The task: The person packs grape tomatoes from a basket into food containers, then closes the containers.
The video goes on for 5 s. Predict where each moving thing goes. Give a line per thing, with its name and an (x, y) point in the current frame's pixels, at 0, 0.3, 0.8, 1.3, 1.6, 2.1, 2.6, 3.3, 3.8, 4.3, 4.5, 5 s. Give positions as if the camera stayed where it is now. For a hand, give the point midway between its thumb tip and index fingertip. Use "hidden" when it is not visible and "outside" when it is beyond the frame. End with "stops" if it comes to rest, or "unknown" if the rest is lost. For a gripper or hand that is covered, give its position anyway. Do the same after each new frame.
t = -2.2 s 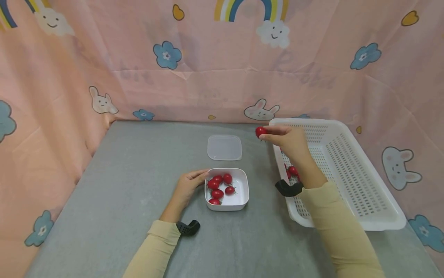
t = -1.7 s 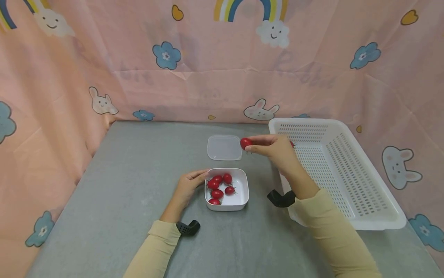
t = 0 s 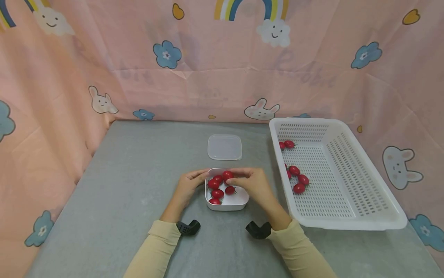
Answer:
red grape tomato: (228, 176) (226, 178) (225, 181) (225, 182) (225, 183) (229, 189) stops
right hand: (234, 175) (232, 178) (230, 181) (230, 183) (230, 183) (231, 178) (239, 158) (279, 123) (285, 115) (298, 115) (301, 118) (300, 126)

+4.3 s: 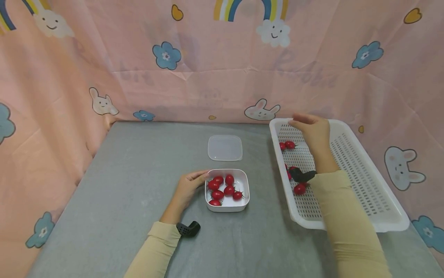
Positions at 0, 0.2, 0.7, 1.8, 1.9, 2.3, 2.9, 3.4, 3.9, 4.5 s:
red grape tomato: (290, 145) (290, 145) (290, 145) (290, 145) (290, 145) (288, 147) (288, 138) (287, 129) (282, 123) (270, 130)
right hand: (298, 116) (301, 119) (301, 127) (297, 138) (296, 139) (294, 145) (294, 137) (292, 127) (288, 120) (275, 127)

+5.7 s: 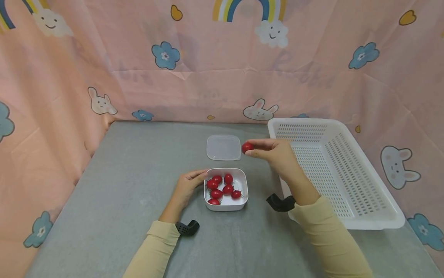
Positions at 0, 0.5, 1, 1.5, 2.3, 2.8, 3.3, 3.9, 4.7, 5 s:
red grape tomato: (247, 148) (237, 159) (227, 172) (226, 179) stops
right hand: (253, 147) (243, 158) (233, 171) (231, 177) (228, 181) (228, 182) (231, 174) (256, 144) (296, 125) (298, 129)

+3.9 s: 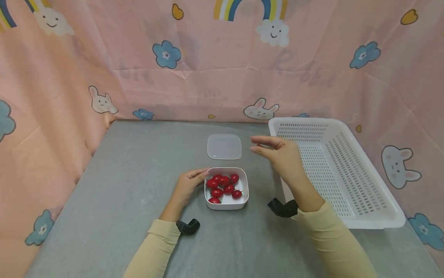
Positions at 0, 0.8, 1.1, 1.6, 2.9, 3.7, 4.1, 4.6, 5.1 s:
red grape tomato: (284, 147) (284, 147) (284, 147) (284, 147) (289, 129) (270, 126) (261, 132) (254, 138) (245, 144)
right hand: (257, 143) (297, 124) (299, 129) (296, 137) (296, 126) (277, 123) (268, 130) (261, 136) (252, 142)

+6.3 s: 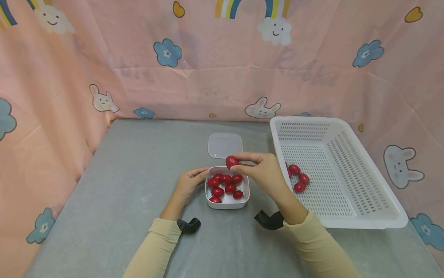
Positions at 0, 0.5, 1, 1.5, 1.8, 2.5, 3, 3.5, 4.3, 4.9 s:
red grape tomato: (232, 162) (228, 171) (225, 179) (224, 182) stops
right hand: (239, 161) (235, 170) (232, 178) (229, 181) (229, 183) (240, 169) (273, 146) (298, 142) (299, 161) (296, 166)

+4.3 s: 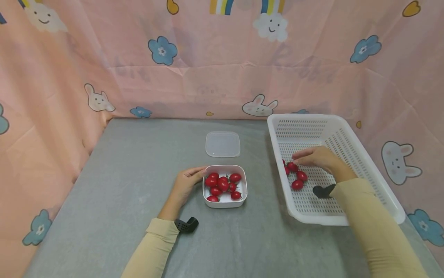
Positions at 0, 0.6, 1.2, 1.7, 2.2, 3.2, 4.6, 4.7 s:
red grape tomato: (292, 167) (292, 166) (295, 146) (286, 142) (270, 147) (249, 159) (227, 168) (226, 169)
right hand: (297, 158) (294, 164) (299, 143) (291, 138) (276, 142) (255, 155) (232, 164) (232, 166)

